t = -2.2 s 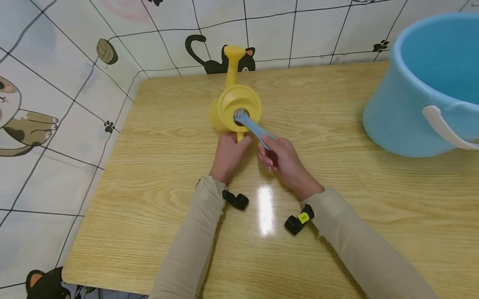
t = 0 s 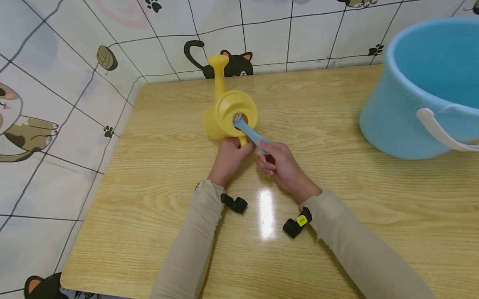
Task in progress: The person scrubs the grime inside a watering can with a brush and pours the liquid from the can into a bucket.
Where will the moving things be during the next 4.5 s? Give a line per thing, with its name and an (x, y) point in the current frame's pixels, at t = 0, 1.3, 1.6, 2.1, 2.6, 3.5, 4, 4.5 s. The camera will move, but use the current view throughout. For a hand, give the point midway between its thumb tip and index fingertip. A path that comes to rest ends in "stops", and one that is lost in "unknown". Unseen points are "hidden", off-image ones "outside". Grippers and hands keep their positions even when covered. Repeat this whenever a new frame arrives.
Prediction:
small blue brush: (251, 133) (249, 134) (249, 135) (253, 134) (253, 132) (257, 133) (258, 127) (259, 125)
right hand: (266, 152) (264, 153) (265, 152) (266, 151) (267, 150) (265, 148) (271, 140) (273, 138)

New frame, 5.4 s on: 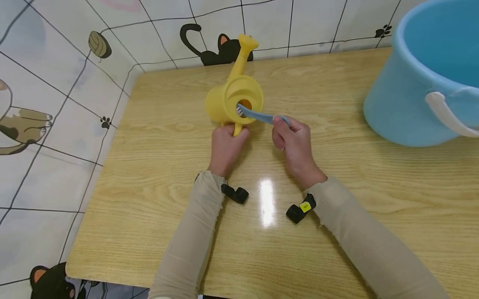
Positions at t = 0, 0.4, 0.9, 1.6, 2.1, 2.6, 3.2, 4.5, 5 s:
small blue brush: (261, 117) (261, 113) (257, 118) (254, 118) (253, 116) (246, 119) (241, 120) (237, 122) (244, 116)
right hand: (282, 128) (279, 127) (263, 122) (266, 125) (261, 126) (253, 130) (241, 138) (234, 141) (247, 128)

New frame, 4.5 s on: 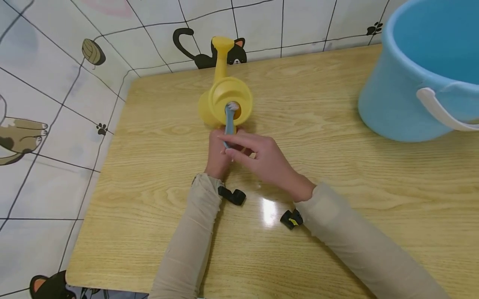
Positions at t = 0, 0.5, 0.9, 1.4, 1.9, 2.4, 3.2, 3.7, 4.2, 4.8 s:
right hand: (227, 143) (240, 130) (238, 132) (240, 133) (238, 137) (242, 131) (241, 135) (243, 137) (239, 137) (236, 141)

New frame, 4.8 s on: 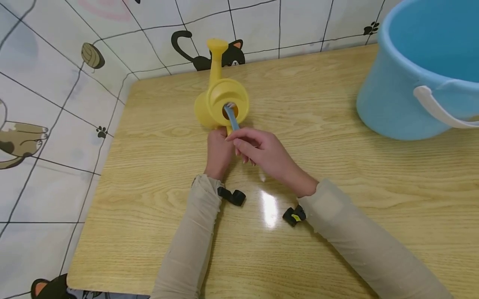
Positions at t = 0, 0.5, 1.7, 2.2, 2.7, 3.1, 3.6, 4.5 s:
small blue brush: (234, 121) (231, 119) (247, 117) (242, 118) (233, 116) stops
right hand: (234, 141) (235, 135) (261, 116) (248, 121) (238, 132) (241, 129) (238, 134) (235, 133)

